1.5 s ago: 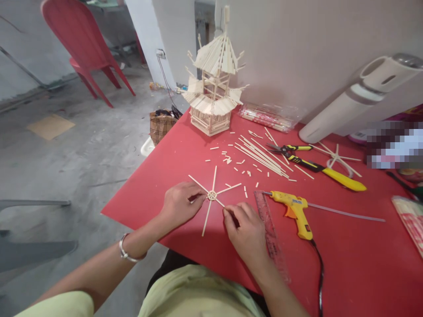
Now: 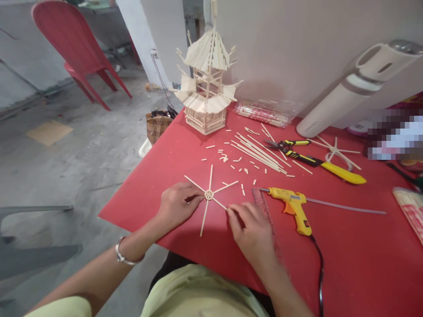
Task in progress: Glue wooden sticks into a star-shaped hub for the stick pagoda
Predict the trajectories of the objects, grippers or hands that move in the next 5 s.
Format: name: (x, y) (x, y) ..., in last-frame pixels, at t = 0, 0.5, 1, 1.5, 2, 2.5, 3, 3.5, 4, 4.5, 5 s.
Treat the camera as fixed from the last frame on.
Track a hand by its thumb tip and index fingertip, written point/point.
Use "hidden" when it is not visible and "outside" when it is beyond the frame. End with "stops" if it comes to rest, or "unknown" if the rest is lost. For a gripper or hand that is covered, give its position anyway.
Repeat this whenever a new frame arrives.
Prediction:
yellow hot glue gun: (293, 203) (293, 201) (266, 197) (238, 191) stops
right hand: (238, 210)/(235, 208) (283, 209)/(301, 214) unknown

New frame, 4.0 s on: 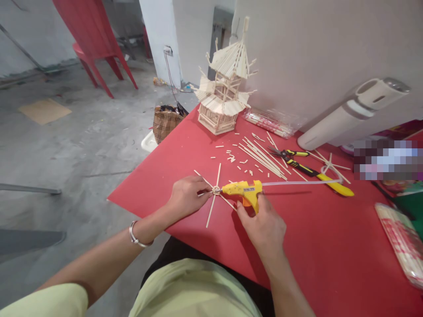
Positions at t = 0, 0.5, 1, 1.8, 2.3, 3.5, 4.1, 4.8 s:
yellow hot glue gun: (247, 190) (245, 190) (245, 189) (244, 189) (244, 190) (244, 190) (294, 207) (297, 211)
right hand: (242, 203)/(256, 195) (242, 203)/(255, 195) (242, 201)/(254, 196) (241, 201)/(252, 199) (241, 201)/(252, 199) (241, 203)/(252, 197) (282, 212)/(291, 220) (246, 205)/(245, 207)

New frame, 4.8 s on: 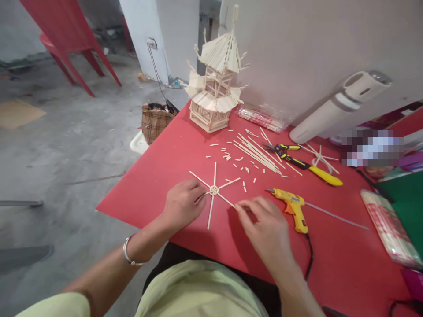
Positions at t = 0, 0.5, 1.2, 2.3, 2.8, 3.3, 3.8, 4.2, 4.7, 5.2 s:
left hand: (205, 192)/(204, 197) (207, 194)/(208, 199) (208, 197)/(213, 194) (213, 196)/(213, 195) (215, 196)/(215, 195) (210, 197)/(215, 194) (211, 195)/(215, 195) (207, 189)/(207, 189) (203, 191)/(208, 187) (200, 195)/(209, 185)
right hand: (246, 205)/(245, 206) (213, 212)/(211, 211) (215, 211)/(215, 218) (212, 211)/(211, 215) (212, 211)/(211, 213) (213, 209)/(212, 214) (212, 211)/(212, 216) (213, 211)/(212, 216) (217, 213)/(211, 214) (216, 214)/(211, 213)

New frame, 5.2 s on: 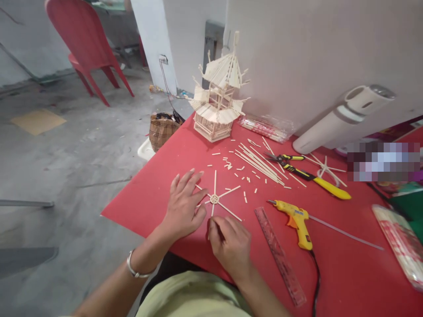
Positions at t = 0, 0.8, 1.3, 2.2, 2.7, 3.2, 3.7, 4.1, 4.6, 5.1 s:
yellow hot glue gun: (297, 218) (297, 218) (297, 218) (297, 218) (297, 218) (297, 218) (297, 218) (295, 215) (295, 216) (274, 210)
left hand: (201, 204)/(209, 195) (192, 189)/(189, 202) (186, 188)/(188, 188) (191, 191)/(194, 192) (192, 190)/(195, 192) (193, 190)/(196, 191) (199, 198)/(203, 198) (201, 203)/(207, 200) stops
right hand: (215, 224)/(211, 223) (245, 239)/(237, 234) (246, 248)/(238, 241) (242, 243)/(237, 239) (242, 243)/(237, 240) (243, 243)/(238, 241) (241, 223)/(237, 218) (300, 230)/(305, 221) (297, 231)/(299, 226) (270, 229)/(274, 222)

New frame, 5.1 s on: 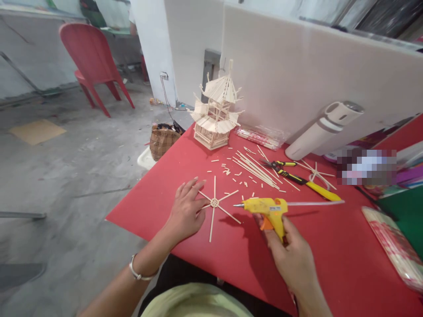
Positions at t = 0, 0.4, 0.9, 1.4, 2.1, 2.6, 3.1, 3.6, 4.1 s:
yellow hot glue gun: (271, 211) (245, 201) (239, 200) (239, 201) (242, 201) (247, 201) (250, 203) (247, 204) (244, 204)
right hand: (268, 229)/(271, 223) (241, 211)/(254, 206) (244, 211)/(249, 204) (245, 213)/(249, 205) (245, 212)/(252, 207) (246, 212)/(255, 208) (249, 213)/(259, 210) (248, 214)/(257, 207) (249, 215)/(255, 208)

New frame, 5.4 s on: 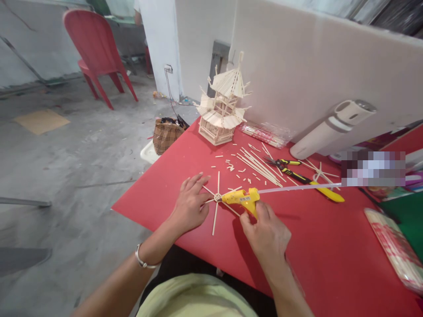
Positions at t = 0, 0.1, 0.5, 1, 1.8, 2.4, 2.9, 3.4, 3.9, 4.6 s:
right hand: (252, 210)/(256, 202) (252, 210)/(256, 202) (251, 208)/(257, 201) (250, 206)/(261, 203) (247, 203)/(254, 197) (246, 203)/(251, 199) (247, 204)/(252, 197) stops

